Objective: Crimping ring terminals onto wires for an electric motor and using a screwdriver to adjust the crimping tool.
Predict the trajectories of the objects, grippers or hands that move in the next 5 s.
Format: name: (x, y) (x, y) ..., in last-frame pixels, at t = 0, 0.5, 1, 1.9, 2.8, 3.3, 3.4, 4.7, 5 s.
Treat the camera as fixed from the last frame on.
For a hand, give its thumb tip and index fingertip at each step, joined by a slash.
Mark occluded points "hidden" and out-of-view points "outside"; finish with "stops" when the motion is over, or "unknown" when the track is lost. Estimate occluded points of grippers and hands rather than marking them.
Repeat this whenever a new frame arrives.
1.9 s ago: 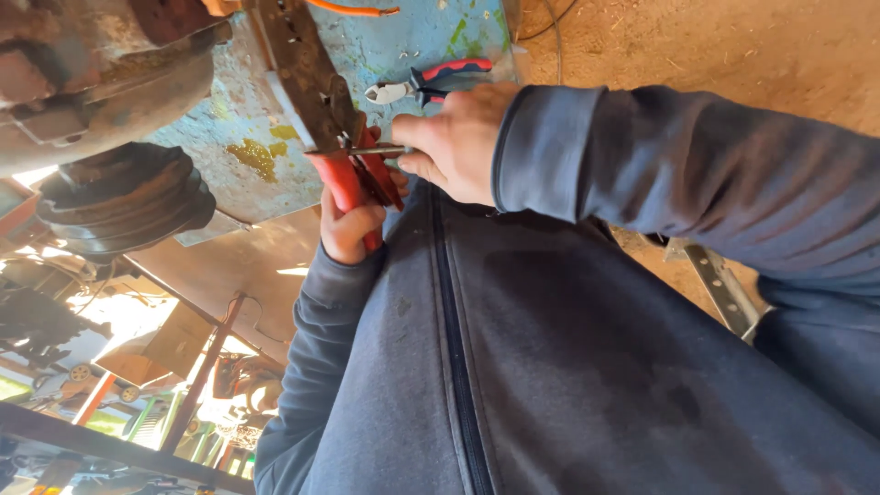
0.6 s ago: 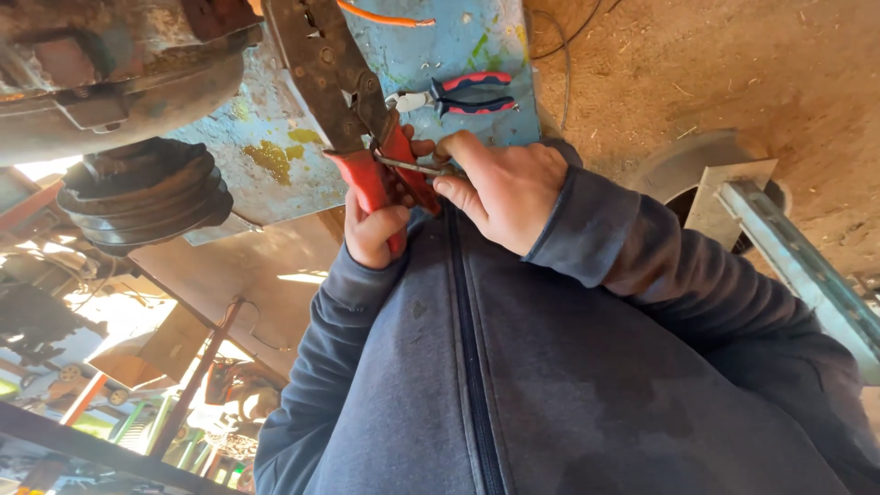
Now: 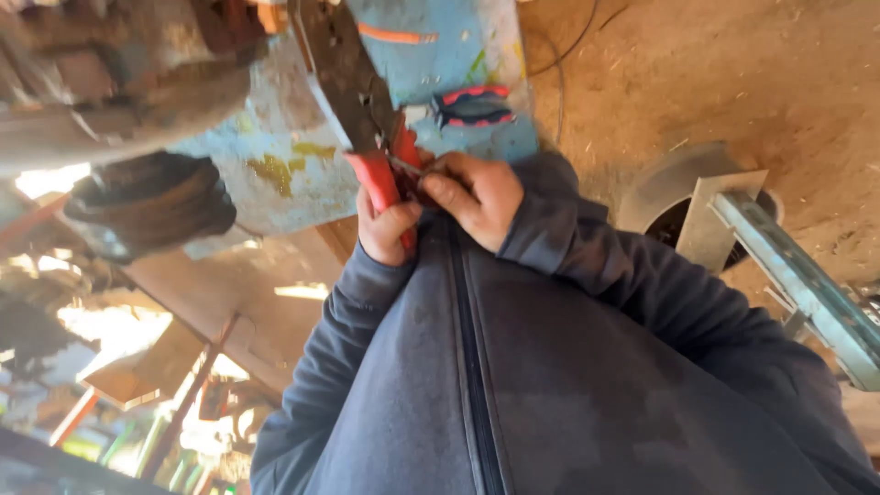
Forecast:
red-handled crimping tool: (364, 121) (352, 133) (360, 134) (396, 123) (405, 46) (400, 71) (407, 69) (405, 123) (436, 186)
small screwdriver: (410, 170) (505, 149) (461, 46) (489, 41) stops
left hand: (406, 214)/(407, 147) (403, 221)/(404, 146) (414, 237)/(426, 147) (451, 202)/(425, 140) (376, 176)/(401, 93) (406, 179)/(419, 128) (411, 177)/(424, 126) (383, 162)/(400, 122) (375, 161)/(390, 133)
right hand: (427, 185)/(429, 181) (488, 171)/(498, 160) (470, 64)/(458, 37) (466, 205)/(431, 155) (406, 149)/(418, 117) (394, 162)/(407, 130) (396, 159)/(410, 135) (383, 257)/(426, 257) (423, 269)/(440, 235)

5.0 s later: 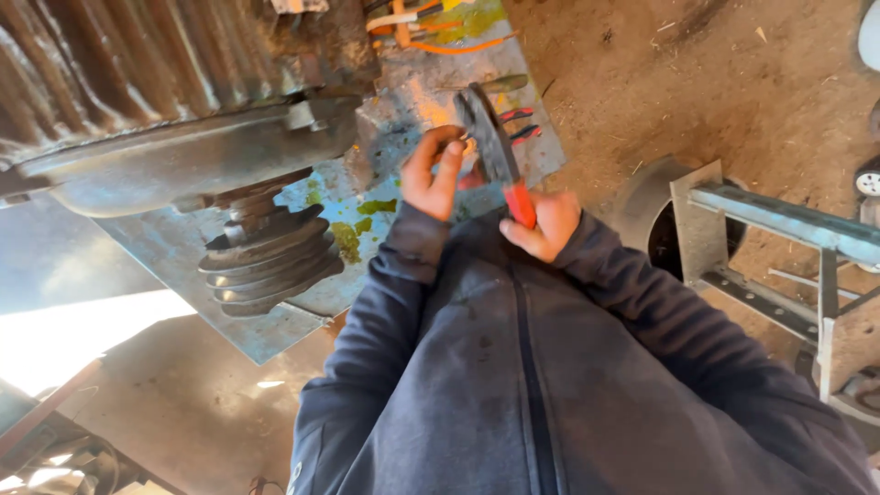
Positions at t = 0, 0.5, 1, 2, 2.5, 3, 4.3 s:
red-handled crimping tool: (498, 158) (501, 166) (520, 152) (549, 135) (562, 83) (570, 70) (567, 37)
white wire with yellow ring terminal: (413, 16) (457, 19) (388, 95) (479, 72) outside outside outside
left hand: (457, 144)/(459, 129) (464, 24)/outside (407, 81)/(395, 74) (465, 93)/(472, 66) (557, 116)/(538, 91) (556, 106)/(554, 75) (509, 2)/outside
right hand: (504, 226)/(506, 201) (537, 210)/(536, 196) (571, 177)/(558, 168) (597, 164)/(595, 152) (584, 149)/(586, 147) (564, 151)/(583, 146) (575, 120)/(596, 131)

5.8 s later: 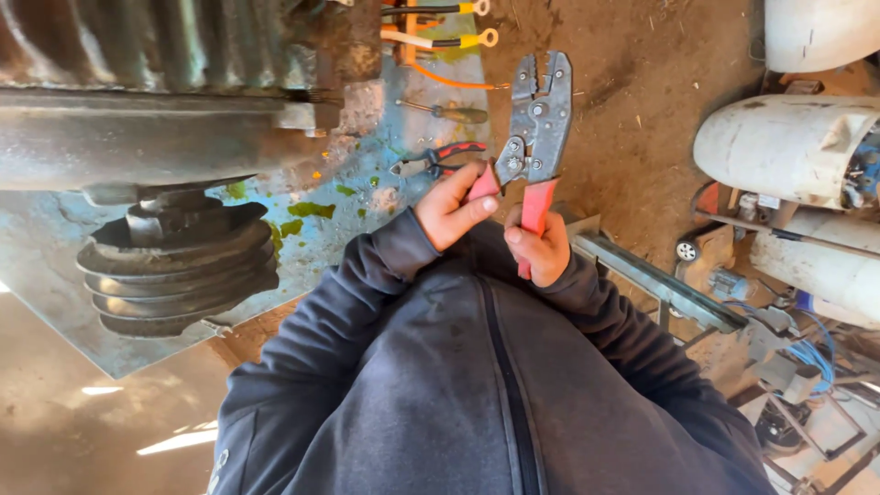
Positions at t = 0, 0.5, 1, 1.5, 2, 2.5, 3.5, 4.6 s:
red-handled crimping tool: (533, 151) (531, 150) (523, 144) (504, 117) (501, 103) (494, 93) stops
left hand: (495, 201)/(496, 186) (500, 195)/(507, 186) (479, 183)/(486, 193) (470, 155)/(485, 167) (468, 145)/(486, 118) (482, 128)/(471, 82) (512, 162)/(471, 93) (512, 159)/(477, 90)
right hand: (513, 230)/(515, 240) (512, 228)/(518, 235) (520, 224)/(531, 235) (497, 196)/(520, 208) (489, 185)/(514, 197) (483, 173)/(512, 187) (486, 183)/(509, 187) (485, 184)/(507, 177)

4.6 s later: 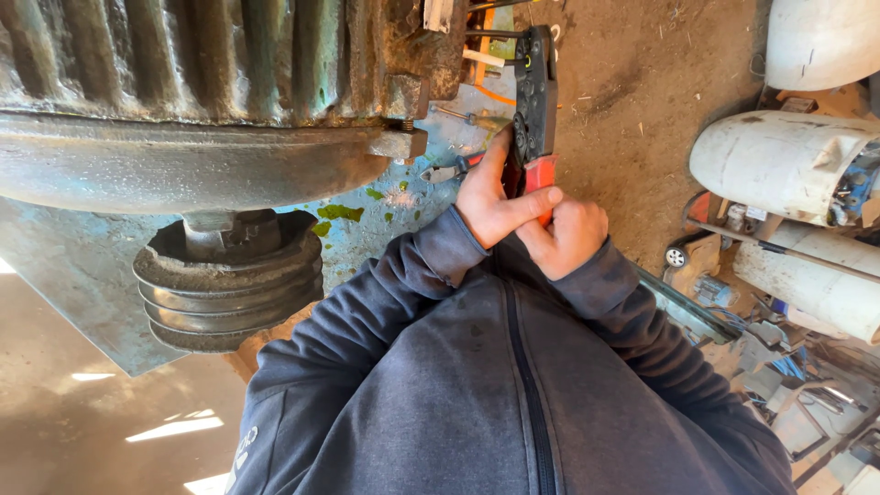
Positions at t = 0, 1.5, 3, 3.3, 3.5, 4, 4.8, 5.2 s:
red-handled crimping tool: (536, 131) (507, 137) (523, 153) (519, 154) (518, 154) (513, 155) (511, 145) (523, 143)
white wire with yellow ring terminal: (506, 62) (506, 62) (519, 86) (518, 88) (526, 86) (518, 85) (530, 82) (528, 81)
left hand: (553, 197)/(522, 121) (520, 190)/(491, 111) (535, 206)/(513, 139) (535, 210)/(509, 146) (533, 210)/(509, 147) (527, 209)/(510, 156) (530, 187)/(514, 165) (543, 177)/(522, 155)
right hand: (518, 214)/(539, 208) (562, 34)/(558, 42) (577, 85)/(563, 89) (572, 93)/(568, 95) (579, 91)/(578, 91) (580, 91)/(572, 93) (587, 90)/(582, 92) (586, 91)/(581, 92)

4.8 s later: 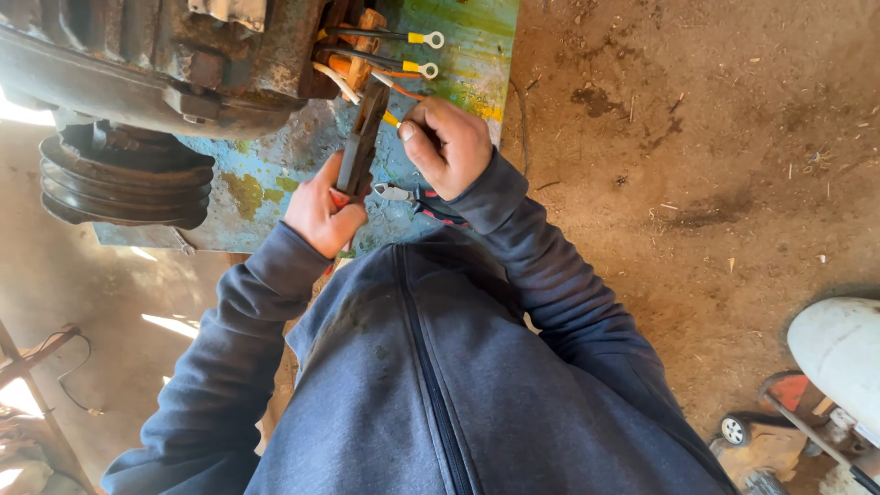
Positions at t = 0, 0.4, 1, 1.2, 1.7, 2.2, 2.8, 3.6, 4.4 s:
red-handled crimping tool: (353, 158) (349, 157) (346, 157) (345, 157) (344, 175) (362, 180) (376, 184) stops
white wire with yellow ring terminal: (356, 99) (355, 97) (358, 99) (357, 99) (353, 107) (364, 113) stops
left hand: (356, 206)/(359, 180) (358, 199)/(352, 170) (355, 192)/(324, 162) (355, 195)/(318, 175) (352, 222)/(354, 175) (374, 235)/(366, 156) (379, 239)/(389, 175) (379, 236)/(384, 166) (377, 229)/(379, 166)

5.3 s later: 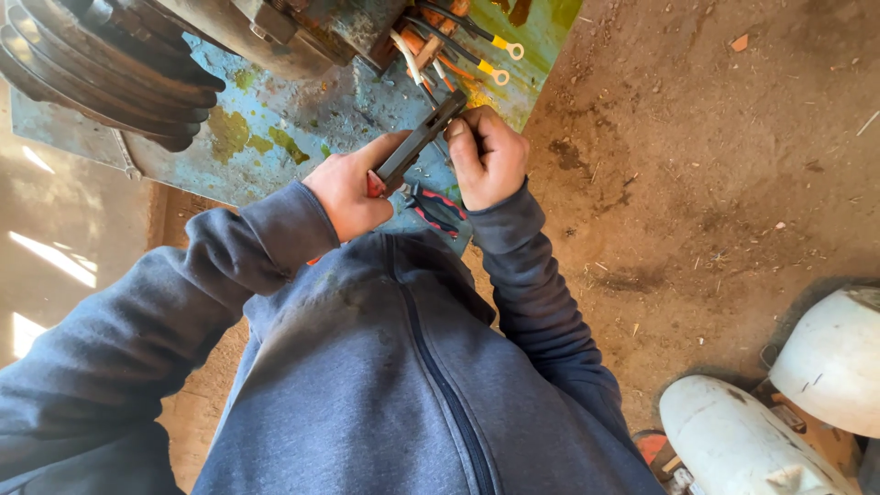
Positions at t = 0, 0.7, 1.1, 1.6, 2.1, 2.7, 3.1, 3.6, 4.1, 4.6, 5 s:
red-handled crimping tool: (404, 155) (437, 128) (437, 125) (434, 109) (439, 107) (440, 98) (428, 86) (437, 81) (431, 94) (440, 109) (415, 142)
white wire with yellow ring terminal: (422, 87) (465, 21) stops
left hand: (386, 206)/(407, 132) (437, 174)/(447, 97) (426, 175)/(448, 80) (386, 172)/(418, 143) (389, 169)/(417, 131) (403, 158)/(417, 131) (394, 152)/(407, 130) (404, 152)/(411, 129) (393, 106)/(422, 114) (404, 102)/(433, 110) (401, 145)/(422, 137)
right hand: (457, 123)/(461, 138) (344, 240)/(407, 164) (322, 181)/(375, 141) (332, 157)/(361, 143) (336, 150)/(358, 138) (357, 142)/(358, 149) (328, 152)/(342, 148) (329, 156)/(332, 157) (317, 162)/(342, 177) (319, 187)/(325, 211) (304, 202)/(331, 205)

